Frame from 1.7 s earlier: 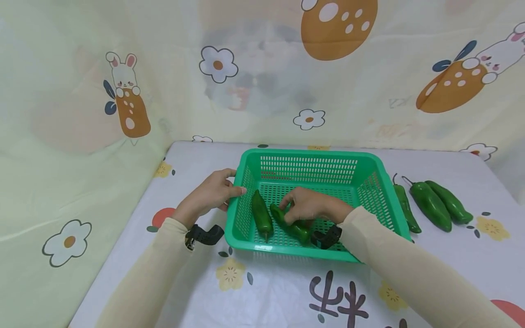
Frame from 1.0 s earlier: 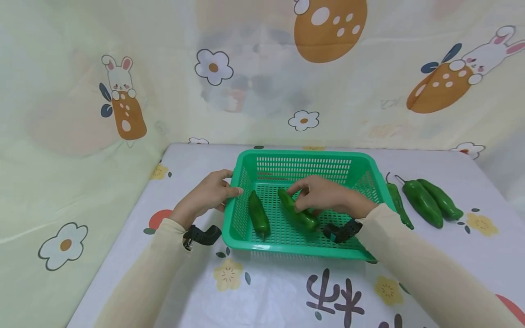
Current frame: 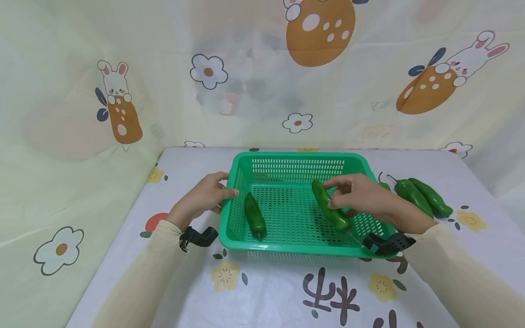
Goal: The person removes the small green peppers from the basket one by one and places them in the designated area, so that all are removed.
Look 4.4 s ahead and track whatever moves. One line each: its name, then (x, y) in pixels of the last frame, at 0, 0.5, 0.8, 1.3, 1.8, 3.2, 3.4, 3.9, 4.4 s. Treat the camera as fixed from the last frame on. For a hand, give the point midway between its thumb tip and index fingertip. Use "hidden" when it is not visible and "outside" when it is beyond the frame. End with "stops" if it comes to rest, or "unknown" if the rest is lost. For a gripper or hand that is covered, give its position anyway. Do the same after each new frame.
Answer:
long green pepper: (330, 207) (352, 211) (362, 213) (383, 217) (402, 221) (419, 258) (419, 259) (417, 266) (416, 267)
right hand: (332, 195) (353, 197) (363, 197) (383, 199) (403, 203) (422, 239) (421, 241) (418, 247) (416, 247)

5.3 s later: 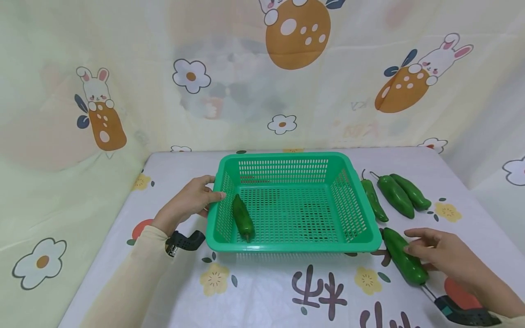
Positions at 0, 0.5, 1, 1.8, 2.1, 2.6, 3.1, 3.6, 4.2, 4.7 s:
long green pepper: (404, 257) (389, 249) stops
short green pepper: (243, 218) (243, 218) (243, 218) (243, 218) (243, 218) (243, 218) (243, 218) (243, 217) (245, 210) (260, 197)
right hand: (407, 237) (398, 207) (331, 181) (255, 191) (252, 200) (251, 212) (250, 211) (249, 215) (249, 205) (263, 193)

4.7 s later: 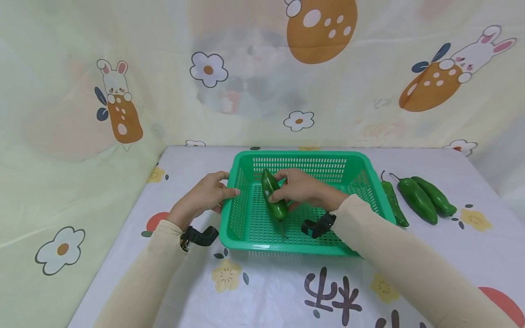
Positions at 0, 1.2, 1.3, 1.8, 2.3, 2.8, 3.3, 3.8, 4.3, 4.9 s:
short green pepper: (274, 196) (325, 193) (327, 194) (343, 196) (365, 202) (389, 207) (416, 216) (439, 233) (452, 247) (451, 255)
right hand: (278, 192) (328, 185) (330, 185) (346, 186) (369, 191) (392, 195) (419, 204) (442, 218) (453, 233) (452, 244)

